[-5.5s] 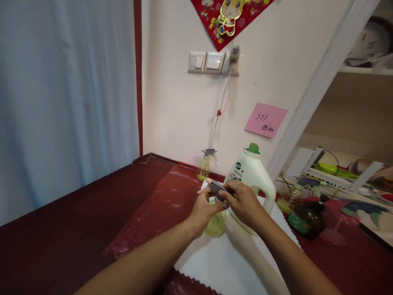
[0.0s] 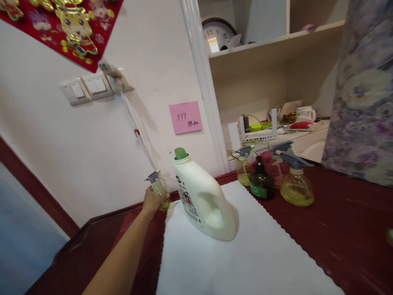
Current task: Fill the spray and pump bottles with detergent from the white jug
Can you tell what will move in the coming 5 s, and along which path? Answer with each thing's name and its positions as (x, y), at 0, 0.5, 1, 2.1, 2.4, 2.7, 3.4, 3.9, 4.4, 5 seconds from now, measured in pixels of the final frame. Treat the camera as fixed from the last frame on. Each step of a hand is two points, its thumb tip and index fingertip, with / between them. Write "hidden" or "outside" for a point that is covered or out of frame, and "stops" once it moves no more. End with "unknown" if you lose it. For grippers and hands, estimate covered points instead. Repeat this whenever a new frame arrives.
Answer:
ribbed yellow-green spray bottle: hidden (150, 203) outside outside outside outside outside outside outside outside
grey and pale green spray head with tube: hidden (137, 179) (172, 245) (174, 251) (180, 243) (172, 254) (171, 252) (134, 278) outside (100, 246)

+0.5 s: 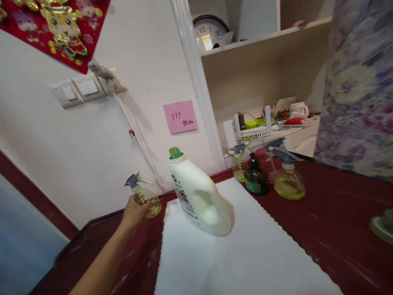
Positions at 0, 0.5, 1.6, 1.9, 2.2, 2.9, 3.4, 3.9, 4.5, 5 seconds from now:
ribbed yellow-green spray bottle: (148, 203) outside outside outside outside outside outside outside outside outside
grey and pale green spray head with tube: (134, 180) (168, 242) (169, 248) (175, 239) (167, 250) (165, 249) (128, 274) outside (98, 246) (118, 268)
left hand: (157, 196)/(152, 194) outside/(185, 249) outside/(186, 248) (175, 270)/(188, 244) (179, 288)/(183, 252) (172, 274)/(185, 246) (162, 273)/(160, 244) (63, 259)/(91, 242) (108, 248)/(105, 246) (112, 271)/(113, 261)

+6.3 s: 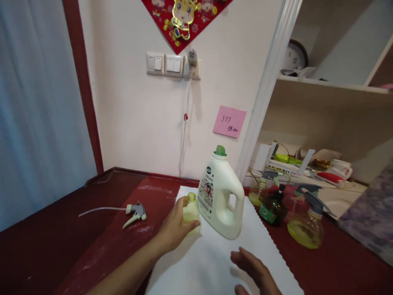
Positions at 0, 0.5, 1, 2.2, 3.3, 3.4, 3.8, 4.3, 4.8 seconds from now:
white detergent jug with green spout: (220, 195) (219, 195) hidden (269, 224) (273, 218) (272, 217) (273, 216) stops

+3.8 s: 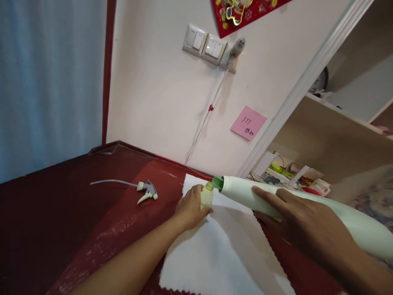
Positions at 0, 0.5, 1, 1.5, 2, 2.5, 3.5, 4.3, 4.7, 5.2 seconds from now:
white detergent jug with green spout: (301, 213) (301, 211) (302, 211) (303, 210) (303, 209) (303, 208) (302, 206) (302, 205) (300, 207) (263, 205)
right hand: (263, 209)/(256, 191) (263, 209)/(257, 191) (264, 209)/(257, 191) (265, 210)/(258, 191) (265, 209)/(257, 191) (265, 209)/(257, 191) (268, 206)/(256, 191) (266, 208)/(255, 191) (262, 208)/(255, 191) (257, 193)/(260, 179)

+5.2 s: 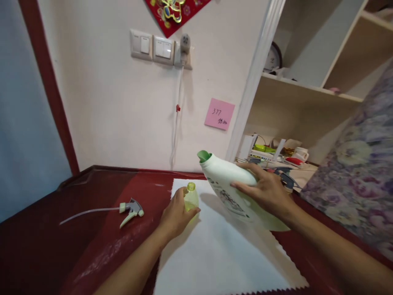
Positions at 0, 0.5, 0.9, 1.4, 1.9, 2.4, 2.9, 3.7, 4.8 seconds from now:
ribbed yellow-green spray bottle: (191, 202) (190, 202) (189, 201) (192, 203) (203, 225) stops
grey and pale green spray head with tube: (131, 209) (131, 209) (131, 209) (131, 209) (131, 209) (132, 208) (151, 169) (218, 156) (197, 197)
white detergent jug with green spout: (242, 192) (218, 180) (219, 178) (221, 175) stops
left hand: (196, 207)/(188, 191) (196, 204)/(186, 188) (198, 202)/(186, 187) (202, 204)/(191, 189) (212, 233)/(200, 201) (131, 205)/(135, 204) (161, 170)/(154, 166) (227, 162)/(218, 156) (207, 203)/(201, 192)
right hand: (235, 182)/(236, 167) (227, 168)/(233, 163) (232, 172)/(234, 164) (216, 216)/(218, 199) (200, 243)/(203, 206) (196, 245)/(202, 206) stops

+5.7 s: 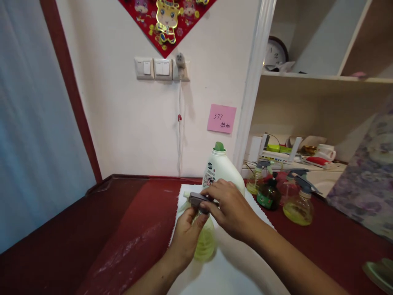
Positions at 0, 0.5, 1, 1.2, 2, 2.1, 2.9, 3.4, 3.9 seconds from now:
left hand: (207, 210)/(208, 202) (208, 214)/(208, 203) (208, 215)/(205, 209) (210, 216)/(208, 209) (215, 222)/(212, 200) (219, 221)/(211, 198) (210, 217)/(208, 208) (213, 222)/(208, 205) (210, 221)/(208, 206)
right hand: (203, 203)/(198, 199) (202, 205)/(196, 190) stops

